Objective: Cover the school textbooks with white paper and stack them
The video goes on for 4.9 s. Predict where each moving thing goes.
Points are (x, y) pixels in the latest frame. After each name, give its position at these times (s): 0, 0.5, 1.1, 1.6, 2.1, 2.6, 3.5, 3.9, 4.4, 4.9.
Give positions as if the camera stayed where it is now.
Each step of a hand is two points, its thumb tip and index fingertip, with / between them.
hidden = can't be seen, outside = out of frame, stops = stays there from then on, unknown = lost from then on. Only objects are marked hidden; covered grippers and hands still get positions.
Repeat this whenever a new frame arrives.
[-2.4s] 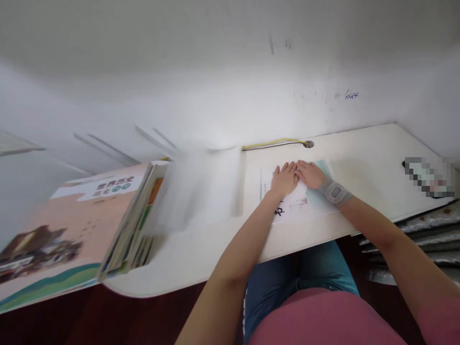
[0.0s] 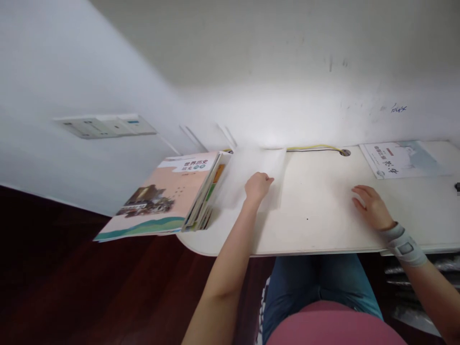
pink world history textbook: (164, 195) (164, 195) (164, 195) (164, 195) (168, 199) (233, 127) (307, 199) (302, 200) stops
clear plastic book cover: (255, 177) (286, 177) (314, 202) (331, 198) stops
left hand: (273, 179)/(271, 185) (297, 154)/(300, 153) (268, 200)/(265, 190) (234, 187)/(226, 175) (196, 207)/(193, 204) (201, 176)/(190, 151) (283, 212)/(274, 199) (260, 212)/(255, 194) (298, 236)/(294, 210) (271, 237)/(275, 224)
right hand: (355, 199)/(350, 190) (312, 213)/(330, 184) (365, 229)/(361, 214) (371, 245)/(366, 227) (376, 232)/(370, 216) (364, 229)/(362, 215) (360, 225)/(358, 215) (330, 229)/(327, 212) (328, 235)/(325, 211) (328, 234)/(325, 211)

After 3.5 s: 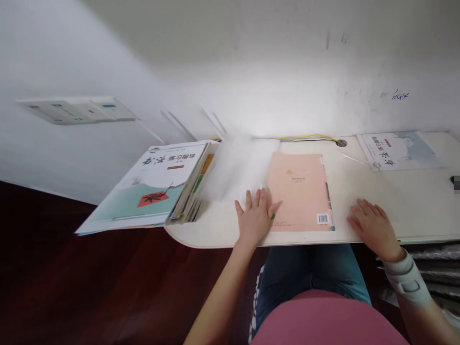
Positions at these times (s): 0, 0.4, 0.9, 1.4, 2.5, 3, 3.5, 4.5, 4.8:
pink world history textbook: (300, 192) (294, 193) (293, 192) (292, 194) (291, 189) (305, 190) (309, 186) (294, 187) (300, 192)
left hand: (275, 205)/(266, 191) (250, 204)/(245, 186) (289, 229)/(287, 203) (261, 230)/(266, 217) (258, 221)/(262, 218) (340, 201)/(343, 201) (334, 223)/(350, 206) (315, 221)/(307, 194) (341, 213)/(349, 201)
right hand: (353, 218)/(351, 208) (322, 222)/(319, 205) (320, 227)/(318, 204) (320, 227)/(318, 204) (317, 230)/(316, 205) (331, 212)/(328, 209) (329, 200)/(333, 212) (322, 196)/(318, 221) (354, 207)/(355, 196)

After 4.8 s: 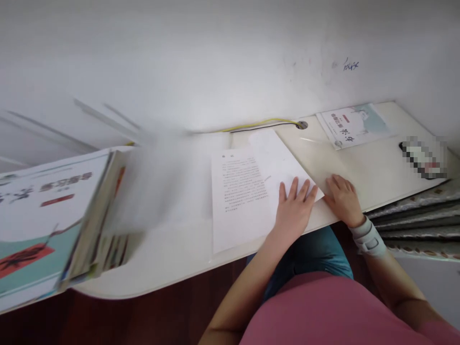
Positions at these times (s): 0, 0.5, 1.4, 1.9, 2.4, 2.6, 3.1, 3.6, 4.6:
pink world history textbook: (262, 192) (268, 188) (271, 190) (273, 187) (274, 187) (274, 186) (274, 187) (276, 187) (279, 188)
clear plastic book cover: (295, 178) (295, 178) (299, 177) (286, 184) (283, 186) stops
left hand: (311, 203)/(317, 188) (326, 209)/(322, 190) (332, 217)/(327, 196) (320, 210)/(315, 186) (324, 211)/(320, 187) (324, 213)/(322, 190) (313, 205)/(304, 180) unknown
right hand: (323, 193)/(323, 181) (334, 189)/(327, 177) (332, 151)/(323, 144) (329, 190)/(329, 170) (328, 188)/(328, 169) (328, 189)/(329, 170) (343, 184)/(339, 171) stops

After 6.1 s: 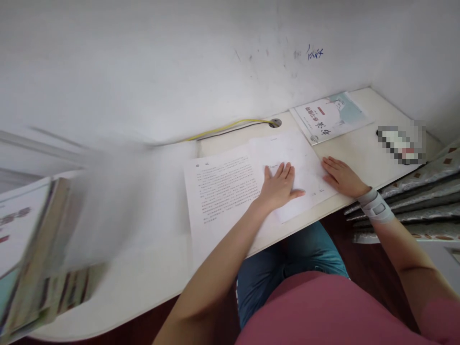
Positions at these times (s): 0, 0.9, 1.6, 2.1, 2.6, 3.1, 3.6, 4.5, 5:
pink world history textbook: (257, 192) (265, 190) (254, 196) (250, 190) (300, 177) (288, 179) (289, 179) (292, 183) (282, 183)
clear plastic book cover: (263, 190) (267, 189) (256, 196) (253, 194) (260, 200) (253, 197) (251, 199) (259, 200) (259, 194)
left hand: (304, 191)/(294, 168) (216, 220)/(197, 208) (201, 218)/(167, 194) (238, 207)/(217, 177) (261, 229)/(253, 212) (267, 217)/(256, 201) (268, 218)/(261, 204) (272, 208)/(272, 195) (222, 227)/(218, 209)
right hand: (324, 177)/(321, 164) (329, 176)/(323, 166) (268, 248)/(267, 220) (272, 205)/(268, 192) (332, 183)/(323, 176) (327, 189)/(327, 173) (327, 181)/(322, 168) (292, 210)/(277, 185) (261, 226)/(249, 205)

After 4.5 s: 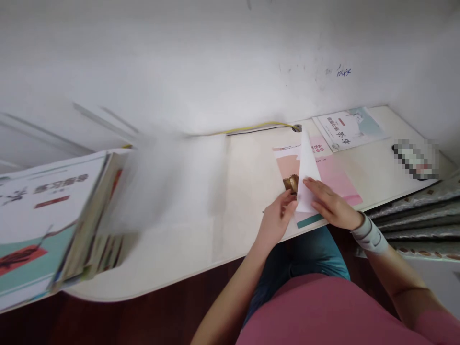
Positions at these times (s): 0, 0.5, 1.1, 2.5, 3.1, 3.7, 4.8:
pink world history textbook: (315, 182) (303, 182) (297, 185) (301, 190) (298, 186) (300, 186) (294, 188)
left hand: (294, 202)/(292, 192) (247, 214)/(244, 197) (243, 220)/(230, 204) (259, 199)/(255, 176) (237, 165)/(238, 159) (240, 161)/(243, 168) (266, 215)/(257, 194)
right hand: (314, 205)/(304, 181) (279, 219)/(271, 199) (266, 228)/(261, 209) (259, 190)/(258, 174) (255, 181)/(251, 169) (255, 179)/(251, 171) (289, 184)/(278, 163)

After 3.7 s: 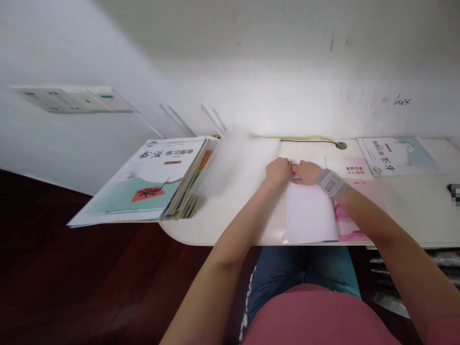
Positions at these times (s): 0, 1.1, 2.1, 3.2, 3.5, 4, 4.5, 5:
pink world history textbook: (332, 198) (327, 198) (327, 199) (325, 198) (325, 198) stops
clear plastic book cover: (323, 198) (316, 199) (316, 199) (314, 198) (314, 198) (313, 199) (312, 201) (308, 196)
left hand: (287, 163)/(287, 169) (298, 215)/(294, 194) (337, 252)/(333, 222) (311, 238)/(324, 224) (314, 240)/(324, 223) (310, 241)/(316, 223) (261, 215)/(254, 199) (253, 202)/(242, 177)
right hand: (294, 181)/(292, 173) (323, 193)/(318, 172) (323, 192)/(318, 173) (307, 156)/(306, 158) (301, 163)/(302, 155) (300, 166)/(300, 152) (299, 203)/(307, 181) (292, 260)/(295, 219)

